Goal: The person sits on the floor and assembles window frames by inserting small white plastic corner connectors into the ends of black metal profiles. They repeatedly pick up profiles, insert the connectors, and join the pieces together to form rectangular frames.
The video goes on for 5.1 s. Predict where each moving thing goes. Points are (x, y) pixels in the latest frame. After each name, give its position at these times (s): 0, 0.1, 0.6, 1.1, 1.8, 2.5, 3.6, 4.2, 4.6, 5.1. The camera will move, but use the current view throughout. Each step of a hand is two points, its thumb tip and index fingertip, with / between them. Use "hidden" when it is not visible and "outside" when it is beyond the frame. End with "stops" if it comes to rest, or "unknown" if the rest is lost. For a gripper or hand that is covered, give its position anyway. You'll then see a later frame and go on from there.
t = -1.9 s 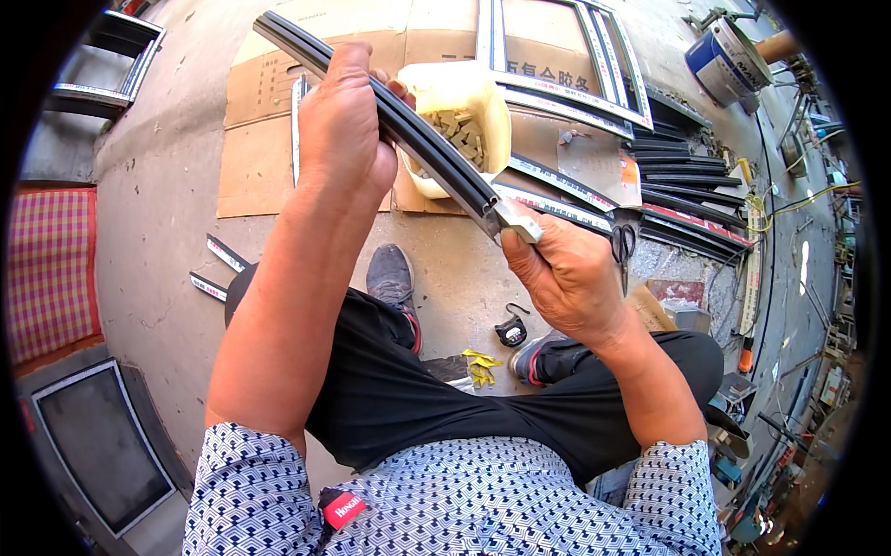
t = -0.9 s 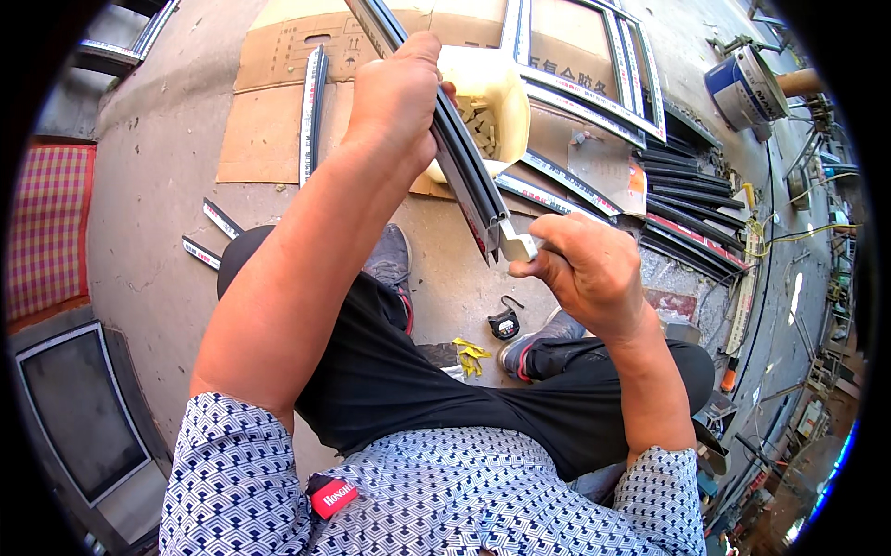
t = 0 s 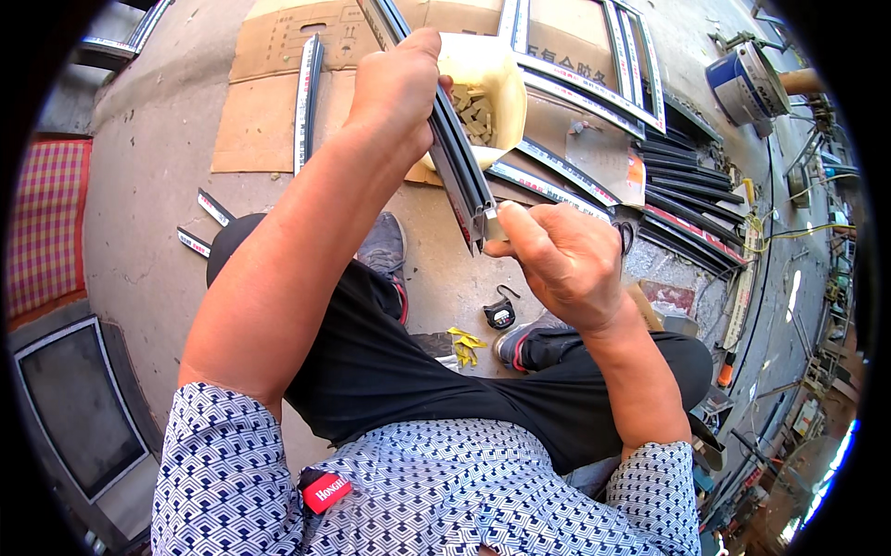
black metal frame profile: (432, 100) (432, 101) (439, 103) (442, 109) (436, 106) (436, 108) (418, 86) (418, 80) (421, 82) (427, 88)
white plastic corner connector: (494, 224) (492, 224) (498, 223) (497, 225) (506, 230) (519, 209) (523, 157) (528, 165) (533, 169) (534, 179)
white plastic corner connector: hidden hidden hidden hidden hidden hidden (550, 207) (529, 200) (528, 198) (522, 207)
left hand: (437, 38)/(441, 52) (437, 39)/(440, 53) (442, 38)/(441, 56) (445, 51)/(448, 69) (438, 40)/(435, 60) (435, 41)/(433, 65) (391, 15)/(395, 37) (387, 15)/(394, 37) (393, 13)/(398, 38) (402, 16)/(402, 42)
right hand: (498, 241)/(500, 215) (496, 243)/(499, 215) (501, 237)/(508, 210) (500, 237)/(507, 220) (510, 239)/(517, 221) (519, 229)/(528, 193) (555, 210)/(559, 184) (537, 211)/(545, 208) (532, 211)/(546, 221) (525, 224)/(544, 220)

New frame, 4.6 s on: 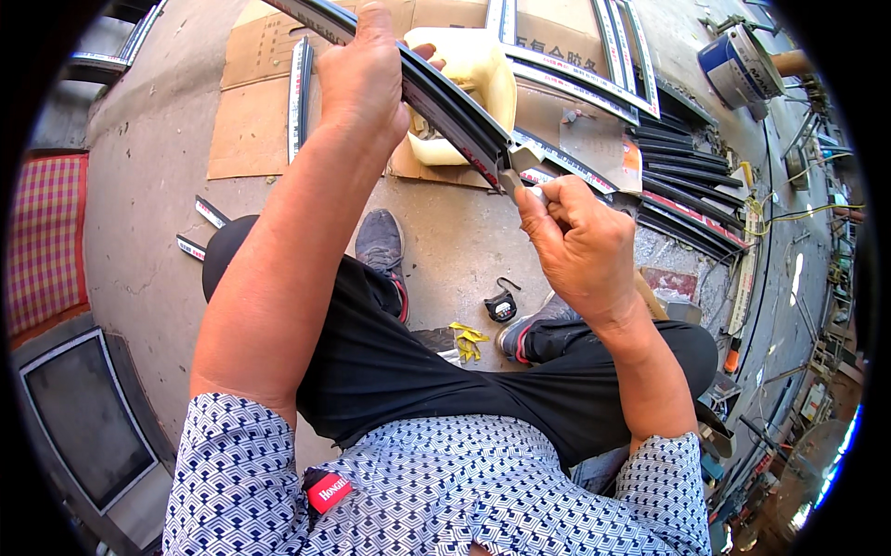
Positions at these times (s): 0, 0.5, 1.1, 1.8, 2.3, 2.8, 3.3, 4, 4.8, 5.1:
black metal frame profile: (406, 76) (412, 82) (413, 83) (411, 85) (416, 90) (423, 101) (419, 94) stops
white plastic corner connector: (523, 157) (525, 166) (515, 172) (514, 180) (516, 188) (503, 202) (513, 195) (516, 183) (515, 187) (511, 195)
white plastic corner connector: (518, 185) (513, 193) (500, 198) (506, 201) (509, 212) (493, 223) (503, 214) (509, 219) stops
left hand: (374, 10)/(382, 35) (383, 12)/(385, 38) (402, 13)/(395, 38) (406, 13)/(403, 29) (414, 20)/(410, 39) (424, 31)/(420, 47) (427, 23)/(422, 42) (393, 16)/(396, 34) (400, 12)/(401, 32) (407, 14)/(405, 27)
right hand: (523, 197)/(538, 206) (516, 210)/(535, 206) (501, 214)/(525, 217) (509, 212)/(527, 220) (506, 232)/(519, 162) (489, 243)/(500, 178) (496, 235)/(511, 180) (509, 228)/(518, 201) (519, 230)/(528, 194) (503, 253)/(519, 203)

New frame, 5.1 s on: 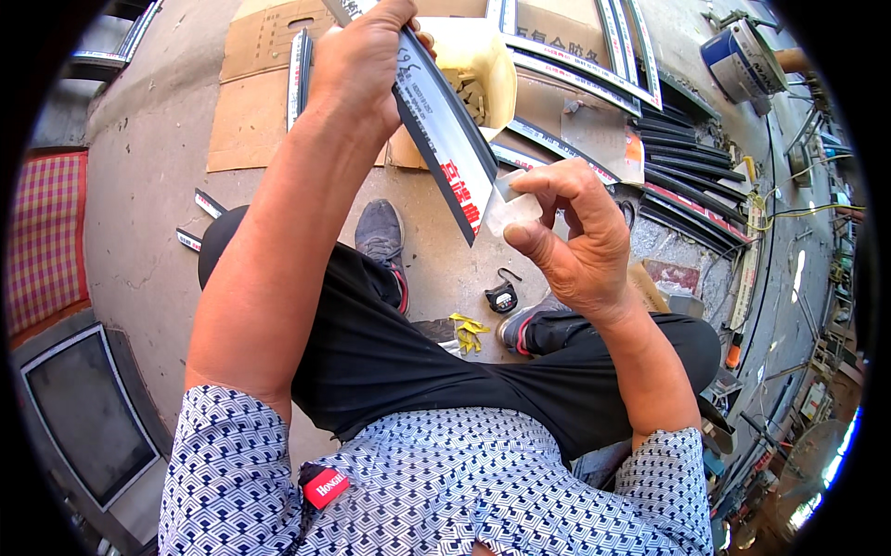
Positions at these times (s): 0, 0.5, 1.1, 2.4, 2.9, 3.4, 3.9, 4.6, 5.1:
black metal frame profile: (415, 81) (420, 85) (407, 80) (396, 64) (408, 79) (412, 79) (408, 80) (408, 82) (388, 73)
white plastic corner connector: (510, 182) (512, 194) (515, 212) (525, 220) (514, 225) (512, 220) (517, 205) (516, 206) (506, 194)
white plastic corner connector: (510, 211) (512, 200) (494, 213) (504, 180) (512, 176) (512, 176) (518, 161) (514, 162) (496, 160)
left hand: (403, 2)/(401, 15) (415, 8)/(413, 23) outside/(395, 2) outside outside outside outside outside outside
right hand: (501, 239)/(518, 189) (493, 228)/(519, 157) (499, 241)/(510, 186) (506, 241)/(507, 185) (492, 248)/(493, 196) (491, 242)/(487, 200) (505, 220)/(483, 209) (507, 224)/(478, 217) (503, 221)/(485, 197)

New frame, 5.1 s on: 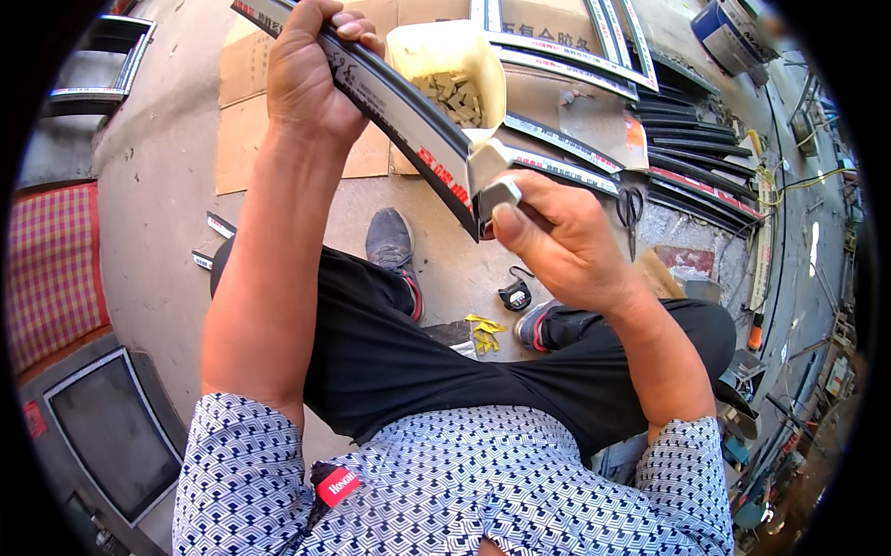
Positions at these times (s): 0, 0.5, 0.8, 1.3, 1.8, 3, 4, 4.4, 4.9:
black metal frame profile: (373, 86) (476, 81) (485, 163) (473, 56) (460, 37) (256, 31) (232, 56) (242, 43) (253, 29)
white plastic corner connector: (497, 195) (447, 90) (418, 40) outside outside hidden hidden hidden hidden
white plastic corner connector: (489, 161) (419, 239) (396, 132) outside outside hidden hidden hidden hidden
left hand: (337, 3)/(326, 17) (506, 111)/(493, 95) (486, 186)/(490, 155) (529, 139)/(533, 86) (503, 44)/(493, 67) (220, 9)/(251, 5) (164, 53)/(206, 33) (185, 32)/(220, 21) (216, 5)/(242, 10)
right hand: (494, 222)/(478, 200) (585, 135)/(582, 98) (564, 165)/(540, 123) (529, 164)/(557, 153) (526, 155)/(494, 181) (462, 89)/(464, 95) (457, 147)/(447, 136) (455, 121)/(448, 120) (453, 63)/(457, 54)

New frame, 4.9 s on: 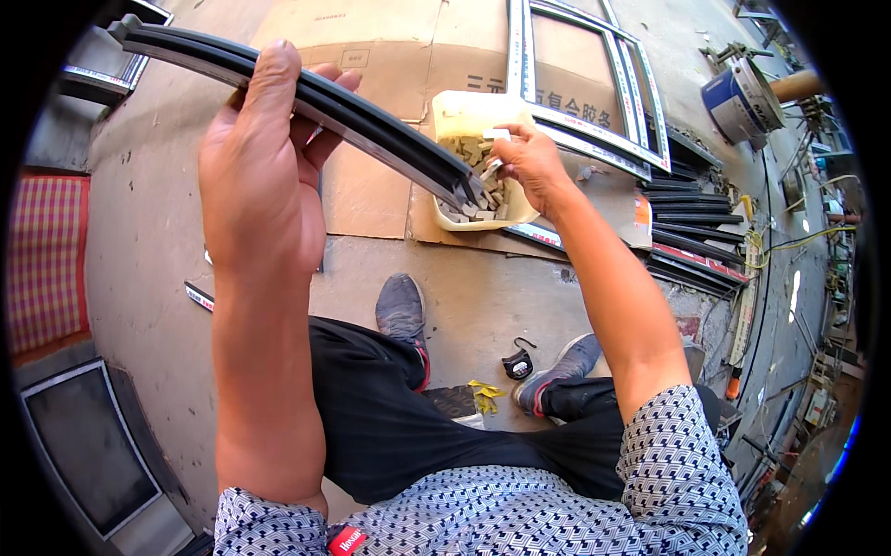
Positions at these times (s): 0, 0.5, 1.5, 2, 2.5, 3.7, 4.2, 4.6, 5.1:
black metal frame profile: (317, 100) (411, 129) (488, 194) (479, 181) (476, 177) (482, 191) (483, 204) (486, 210) (489, 220)
white plastic corner connector: (129, 24) outside (423, 25) (360, 28) hidden hidden hidden hidden hidden
white plastic corner connector: (117, 31) outside (411, 24) (347, 31) hidden hidden hidden hidden hidden
white plastic corner connector: (496, 136) (599, 208) (615, 271) (624, 298) (600, 321) (582, 305) (573, 330) (571, 344) (555, 353)
white plastic corner connector: (491, 168) (610, 292) (622, 334) (642, 366) hidden hidden hidden hidden hidden
left hand: (274, 53)/(303, 64) (372, 60)/(388, 84) (479, 131)/(486, 161) (453, 114)/(468, 147) (465, 117)/(471, 142) (481, 130)/(476, 154) (494, 136)/(487, 165) (497, 137)/(491, 170) (506, 145)/(496, 171)
right hand: (493, 144)/(494, 131) (614, 220)/(597, 200) (638, 281)/(622, 258) (647, 315)/(621, 270) (632, 334)/(596, 316) (589, 321)/(578, 308) (566, 353)/(579, 333) (563, 378)/(577, 330) (556, 362)/(575, 345)

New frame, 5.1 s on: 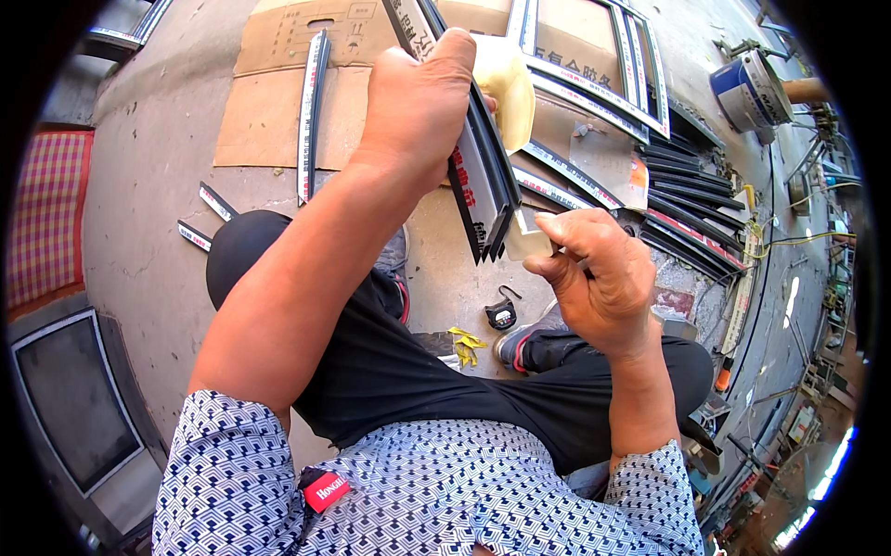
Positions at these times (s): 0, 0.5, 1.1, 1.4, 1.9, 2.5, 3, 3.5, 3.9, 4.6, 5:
black metal frame profile: (462, 106) (470, 113) (428, 82) (433, 76) (446, 86) (446, 87) (460, 95) (457, 93) (446, 93) stops
white plastic corner connector: (528, 240) (533, 224) (524, 166) (531, 162) (545, 171) (547, 176) (552, 187) (549, 195) (543, 191) stops
white plastic corner connector: hidden hidden (578, 206) (581, 200) (548, 212) (539, 220) (535, 220) (542, 216) (533, 227) stops
left hand: (477, 32)/(472, 66) (481, 45)/(479, 80) (418, 17)/(416, 49) (421, 14)/(417, 44) (430, 21)/(430, 48) (442, 21)/(443, 49) (457, 29)/(459, 59) (472, 28)/(447, 38) (453, 23)/(436, 32) (454, 24)/(451, 41) (451, 26)/(452, 43)
right hand: (531, 258)/(548, 225) (528, 238)/(550, 206) (581, 202)/(570, 175) (580, 204)/(575, 185) (540, 227)/(558, 230) (532, 237)/(552, 246) (526, 235)/(551, 246) (532, 232)/(544, 239) (524, 244)/(534, 254) (525, 241)/(531, 248) (521, 248)/(559, 200)

